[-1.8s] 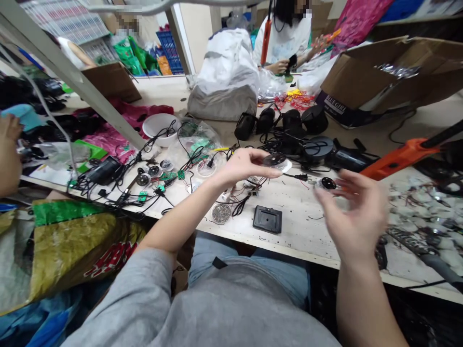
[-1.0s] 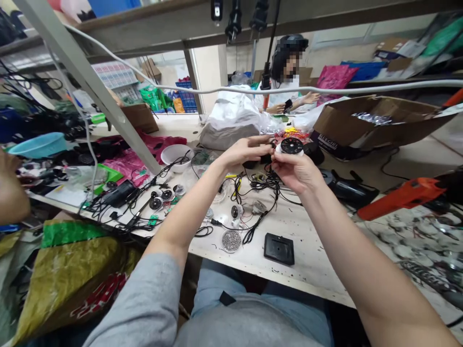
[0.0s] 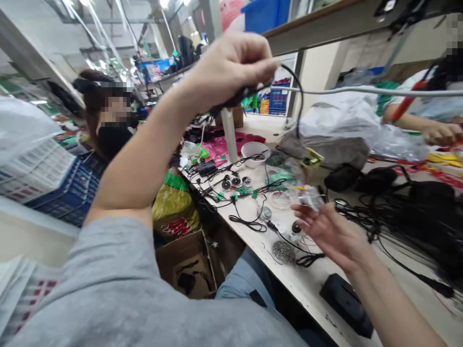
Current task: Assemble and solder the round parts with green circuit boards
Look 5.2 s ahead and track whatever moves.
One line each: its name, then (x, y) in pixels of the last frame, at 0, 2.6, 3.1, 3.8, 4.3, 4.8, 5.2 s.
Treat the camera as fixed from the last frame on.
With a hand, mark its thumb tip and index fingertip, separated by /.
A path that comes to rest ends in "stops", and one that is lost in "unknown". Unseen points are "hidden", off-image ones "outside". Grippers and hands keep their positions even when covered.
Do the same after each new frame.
black and white round part with wires: (297, 228) (297, 228) (297, 228) (321, 209) (356, 221) (348, 229) (342, 222)
green circuit board with black power cord: (255, 195) (255, 195) (255, 195) (255, 195) (255, 195) (262, 190) (269, 186)
right hand: (321, 201)/(302, 202) (310, 331)/(305, 332) (321, 280)/(318, 284) (316, 201)/(320, 208) (342, 219)/(350, 220) (349, 227)/(357, 224) (336, 221)/(334, 222)

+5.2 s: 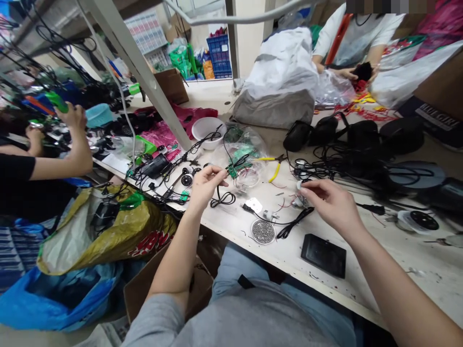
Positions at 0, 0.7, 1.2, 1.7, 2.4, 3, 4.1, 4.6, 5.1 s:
black and white round part with wires: (238, 196) (236, 190) (247, 188) (340, 225) (359, 245) (339, 245) (335, 254) (348, 252) (338, 231)
green circuit board with black power cord: (231, 172) (236, 199) (240, 218) (293, 221) (331, 252) hidden (301, 252) (299, 250) (300, 255)
left hand: (229, 171)/(225, 175) (236, 195)/(230, 196) (237, 250)/(233, 247) (258, 223)/(257, 230) (338, 260)/(335, 251) (333, 257)/(323, 257) (304, 260)/(308, 246) (300, 258)/(304, 244) (307, 247)/(300, 246)
right hand: (302, 190)/(300, 189) (236, 197)/(233, 180) (244, 192)/(243, 176) (330, 226)/(351, 206) (352, 247)/(376, 234) (339, 251)/(348, 233) (328, 262)/(333, 238) (335, 255)/(344, 238) (325, 231)/(336, 219)

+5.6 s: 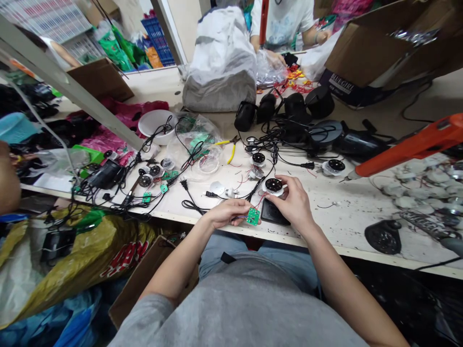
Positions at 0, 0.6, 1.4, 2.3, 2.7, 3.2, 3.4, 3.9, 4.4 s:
black and white round part with wires: (273, 186) (275, 185) (274, 185) (277, 188) (277, 197) (275, 200) stops
left hand: (254, 208)/(253, 213) (255, 208)/(254, 213) (258, 211)/(255, 212) (260, 213)/(257, 214) (268, 212)/(263, 212) (270, 214)/(267, 213) (270, 216)/(266, 215) (269, 215)/(267, 214) (268, 217)/(265, 218)
right hand: (266, 191)/(274, 178) (267, 190)/(275, 177) (266, 189)/(274, 177) (268, 192)/(277, 180) (270, 202)/(277, 187) (273, 209)/(276, 191) (275, 211)/(278, 191) stops

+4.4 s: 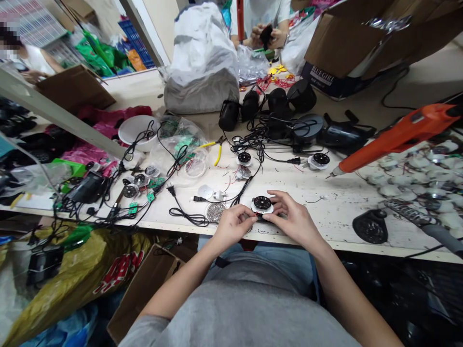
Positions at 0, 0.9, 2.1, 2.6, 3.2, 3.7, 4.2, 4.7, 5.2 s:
grey soldering iron: (437, 233) (437, 233) (437, 233) (437, 233) (437, 233) (437, 233) (446, 240) (406, 253) (362, 267)
left hand: (256, 218)/(254, 219) (262, 218)/(254, 219) stops
right hand: (263, 213)/(265, 193) (263, 214)/(264, 194) (264, 215)/(265, 194) (265, 214)/(266, 194) (280, 212)/(285, 197) (384, 237)/(421, 242) (417, 236)/(445, 233) unknown

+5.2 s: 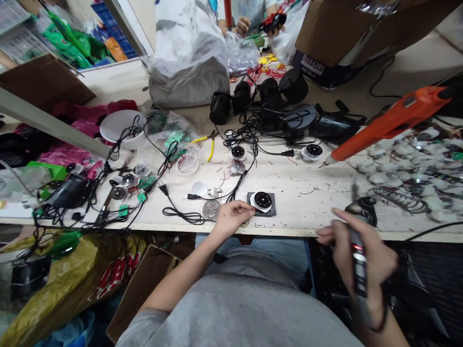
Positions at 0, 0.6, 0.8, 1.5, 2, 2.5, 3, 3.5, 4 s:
black and white round part with wires: (262, 200) (260, 197) (259, 197) (267, 189) (263, 202) (266, 204) stops
grey soldering iron: (358, 255) (277, 209) (276, 208) (286, 204) (282, 212) (349, 267) (321, 262) stops
left hand: (260, 214)/(253, 212) (258, 212)/(251, 209) (256, 210)/(252, 208) (238, 214)/(243, 205) (254, 219)/(254, 207) (259, 219)/(257, 211) (261, 221)/(256, 207) stops
right hand: (331, 218)/(331, 211) (258, 208)/(263, 190) (258, 207)/(263, 188) (263, 199)/(274, 181) (261, 211)/(267, 192) (323, 247)/(305, 232) (294, 240)/(286, 229) stops

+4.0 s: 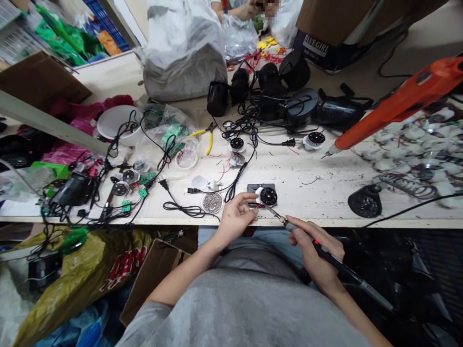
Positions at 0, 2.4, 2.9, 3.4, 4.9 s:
grey soldering iron: (320, 248) hidden (356, 233) (399, 261) (334, 254)

